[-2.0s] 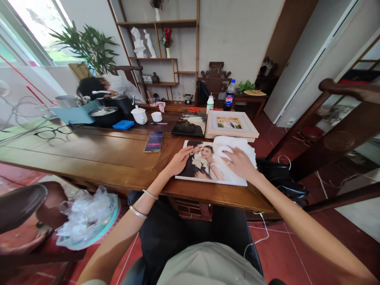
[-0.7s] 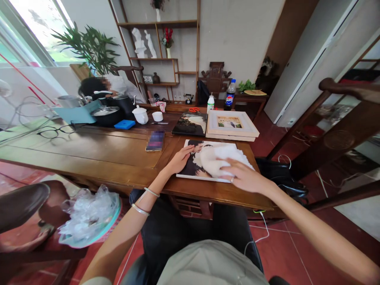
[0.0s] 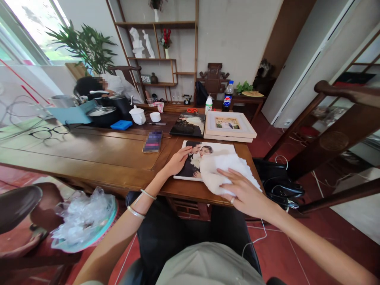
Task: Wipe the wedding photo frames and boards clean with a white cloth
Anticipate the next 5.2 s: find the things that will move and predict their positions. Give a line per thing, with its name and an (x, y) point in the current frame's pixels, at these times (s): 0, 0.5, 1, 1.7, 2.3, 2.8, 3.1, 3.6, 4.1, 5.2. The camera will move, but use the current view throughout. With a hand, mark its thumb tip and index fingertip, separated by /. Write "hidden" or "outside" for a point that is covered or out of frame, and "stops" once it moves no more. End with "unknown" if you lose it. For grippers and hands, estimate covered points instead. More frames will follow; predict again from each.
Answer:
white cloth: (227, 173) (226, 143) (217, 170) (216, 161) (217, 145) (205, 170) (216, 154) (209, 171) (202, 142) (222, 159)
right hand: (223, 192)/(217, 190) (217, 150)/(215, 146) (209, 192)/(203, 187) (206, 180)/(200, 176) (210, 155)/(203, 149) (195, 189)/(189, 182) (203, 162)/(199, 158) (208, 189)/(199, 186) (193, 142)/(192, 147) (217, 173)/(213, 169)

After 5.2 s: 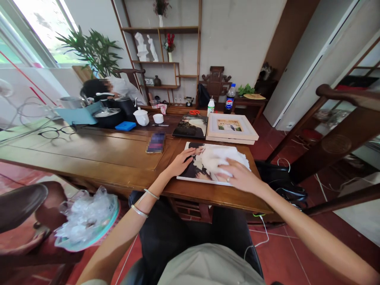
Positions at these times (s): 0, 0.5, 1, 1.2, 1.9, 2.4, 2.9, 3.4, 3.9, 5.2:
white cloth: (224, 161) (224, 163) (222, 153) (225, 146) (211, 163) (228, 158) (217, 157) (212, 168) (223, 149) (229, 149)
right hand: (220, 174)/(215, 170) (218, 179)/(211, 175) (220, 165)/(212, 161) (222, 153)/(216, 148) (214, 181)/(203, 178) (224, 171)/(215, 166) (210, 168)/(203, 163) (203, 186)/(196, 180) (213, 158)/(208, 153) (223, 156)/(219, 152)

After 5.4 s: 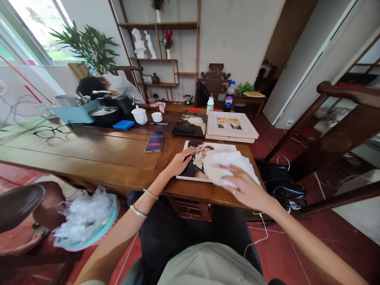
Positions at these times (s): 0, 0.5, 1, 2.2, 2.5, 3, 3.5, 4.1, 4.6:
white cloth: (229, 169) (228, 146) (224, 179) (219, 154) (205, 140) (221, 144) (223, 172) (219, 142) (213, 171)
right hand: (226, 184)/(220, 183) (222, 151)/(218, 147) (222, 199)/(213, 194) (208, 162)/(203, 158) (194, 141)/(192, 143) (215, 145)/(212, 146) (224, 193)/(218, 188) (210, 147)/(207, 149) (210, 190)/(203, 186)

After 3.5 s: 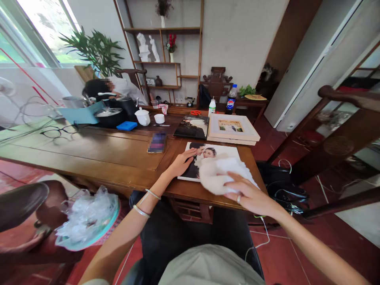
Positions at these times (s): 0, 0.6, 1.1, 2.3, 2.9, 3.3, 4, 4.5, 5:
white cloth: (224, 174) (220, 145) (214, 173) (227, 152) (223, 184) (229, 153) (225, 180) (229, 151) (217, 171)
right hand: (225, 194)/(219, 189) (211, 149)/(208, 151) (211, 191)/(204, 187) (221, 157)/(217, 155) (222, 206)/(213, 203) (225, 163)/(218, 153) (238, 202)/(221, 202) (227, 160)/(219, 154) (217, 189)/(209, 187)

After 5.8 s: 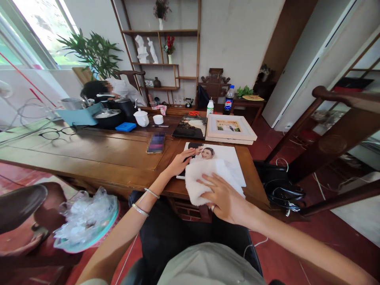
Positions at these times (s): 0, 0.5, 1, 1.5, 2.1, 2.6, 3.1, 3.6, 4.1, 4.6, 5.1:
white cloth: (211, 180) (222, 151) (205, 171) (225, 156) (205, 143) (232, 159) (227, 155) (226, 171) (229, 151) (218, 172) (226, 155)
right hand: (211, 203)/(199, 198) (212, 160)/(206, 156) (203, 192)/(192, 187) (222, 165)/(217, 163) (196, 146)/(193, 145) (225, 167)/(220, 163) (223, 167)/(217, 162) (232, 190)/(218, 189) (227, 159)/(220, 153) (221, 193)/(209, 189) (223, 167)/(215, 162)

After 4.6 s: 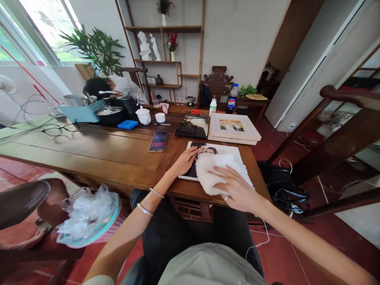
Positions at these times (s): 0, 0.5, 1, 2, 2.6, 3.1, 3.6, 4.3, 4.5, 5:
white cloth: (221, 173) (230, 155) (227, 155) (224, 145) (220, 171) (230, 156) (229, 160) (211, 162) (209, 167) (234, 160)
right hand: (225, 194)/(212, 190) (226, 167)/(218, 163) (223, 170)/(217, 167) (223, 154)/(216, 149) (225, 192)/(208, 186) (224, 168)/(216, 163) (226, 173)/(217, 170) (200, 178)/(194, 172) (198, 186)/(191, 178) (228, 171)/(221, 168)

